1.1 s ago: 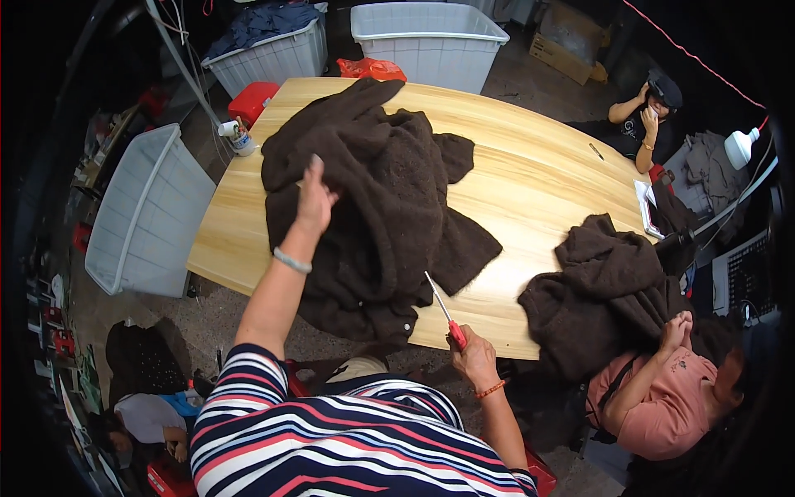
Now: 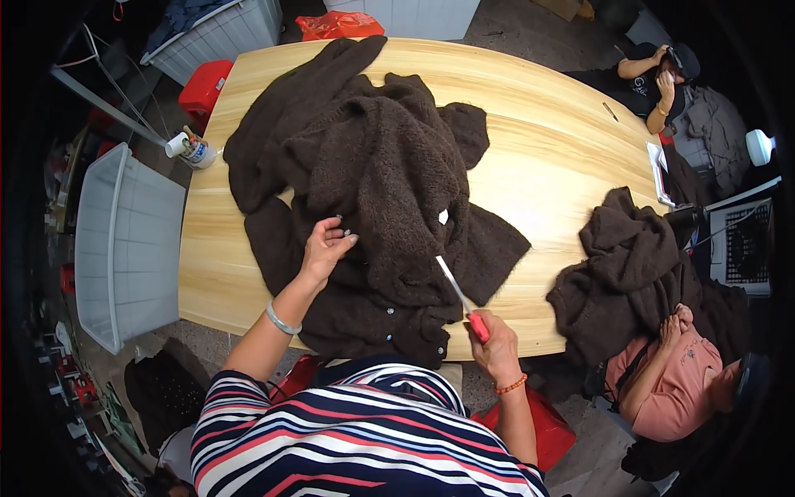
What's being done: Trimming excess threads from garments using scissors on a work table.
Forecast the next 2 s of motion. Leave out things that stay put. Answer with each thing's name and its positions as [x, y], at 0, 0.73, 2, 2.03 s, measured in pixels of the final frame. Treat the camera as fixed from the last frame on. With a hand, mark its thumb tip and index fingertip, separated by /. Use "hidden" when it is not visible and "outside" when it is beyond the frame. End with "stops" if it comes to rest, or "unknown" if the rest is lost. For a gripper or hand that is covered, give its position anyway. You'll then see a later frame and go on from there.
red-handled scissors: [466, 304] [465, 227] [482, 289] [478, 292]
dark brown knit cardigan: [385, 176] [385, 174] [400, 168] [402, 167]
left hand: [355, 237]/[341, 220] [343, 212]/[342, 200] [410, 162]/[418, 160] [411, 162]/[419, 160]
right hand: [470, 327]/[474, 316] [467, 256]/[470, 229] [486, 317]/[493, 303] [484, 320]/[491, 307]

